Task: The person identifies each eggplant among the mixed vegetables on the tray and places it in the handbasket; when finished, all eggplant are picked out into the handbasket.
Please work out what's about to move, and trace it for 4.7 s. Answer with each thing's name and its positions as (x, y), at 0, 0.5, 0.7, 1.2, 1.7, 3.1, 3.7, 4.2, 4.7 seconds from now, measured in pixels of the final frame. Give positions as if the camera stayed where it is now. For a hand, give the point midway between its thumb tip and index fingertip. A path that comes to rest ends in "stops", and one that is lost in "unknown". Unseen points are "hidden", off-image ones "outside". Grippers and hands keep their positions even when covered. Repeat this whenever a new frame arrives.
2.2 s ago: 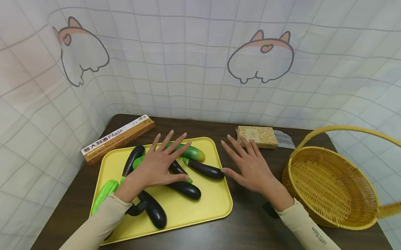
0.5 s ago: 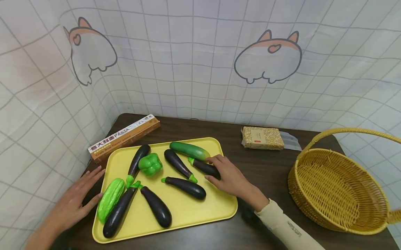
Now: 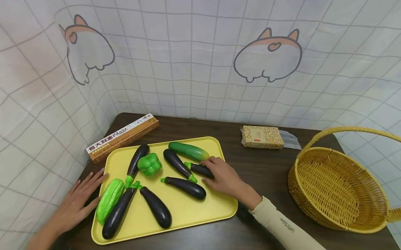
dark purple eggplant: (204, 171) (204, 171) (207, 169) (226, 161) (266, 157) (335, 166) (334, 166) (332, 171) (332, 172)
right hand: (200, 170) (202, 170) (205, 168) (224, 161) (260, 156) (325, 165) (323, 166) stops

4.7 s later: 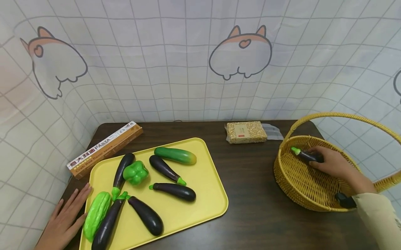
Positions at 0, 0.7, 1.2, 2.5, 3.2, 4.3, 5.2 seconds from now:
dark purple eggplant: (174, 190) (174, 190) (174, 190) (174, 190) (174, 190) (167, 201) (175, 193)
right hand: (303, 155) (299, 148) (277, 147) (187, 174) (168, 186) (166, 198) (174, 190)

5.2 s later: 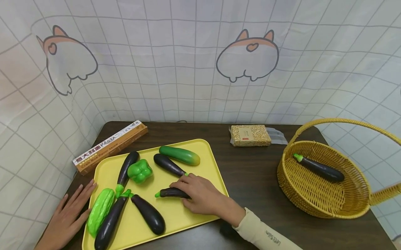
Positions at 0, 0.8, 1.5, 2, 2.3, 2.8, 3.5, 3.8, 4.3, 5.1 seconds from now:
dark purple eggplant: (177, 193) (201, 172) (230, 158) (248, 153) (263, 150) (291, 155) (309, 159) (313, 162) (311, 165) (312, 173)
right hand: (177, 190) (200, 171) (226, 157) (243, 152) (258, 150) (284, 154) (302, 158) (305, 161) (302, 166) (304, 170)

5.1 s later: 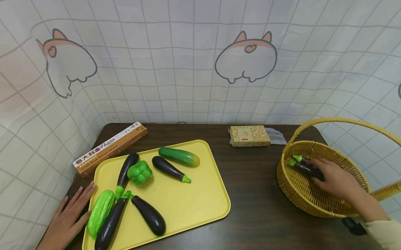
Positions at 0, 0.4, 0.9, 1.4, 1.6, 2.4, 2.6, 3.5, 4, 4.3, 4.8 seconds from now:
right hand: (304, 170) (305, 165) (296, 159) (277, 159) (267, 159) (217, 168) (206, 171) (159, 194) (146, 204) stops

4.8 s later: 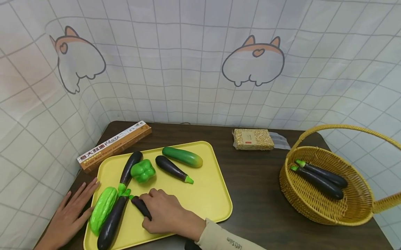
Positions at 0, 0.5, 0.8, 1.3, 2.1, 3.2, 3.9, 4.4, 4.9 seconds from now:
dark purple eggplant: (145, 212) (147, 208) (155, 203) (168, 197) (201, 173) (264, 156) (304, 160) (310, 168) (311, 174)
right hand: (146, 205) (151, 204) (160, 201) (172, 195) (201, 173) (258, 155) (294, 160) (303, 169) (304, 174)

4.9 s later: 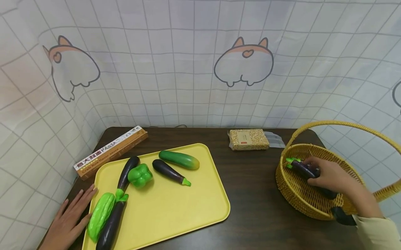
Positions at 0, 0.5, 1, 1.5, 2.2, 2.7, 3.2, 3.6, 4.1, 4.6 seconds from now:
dark purple eggplant: (305, 171) (304, 176) (306, 183) (308, 187) stops
right hand: (299, 171) (297, 174) (295, 167) (280, 163) (228, 165) (196, 173) (174, 173) (168, 172) (162, 170) (161, 170)

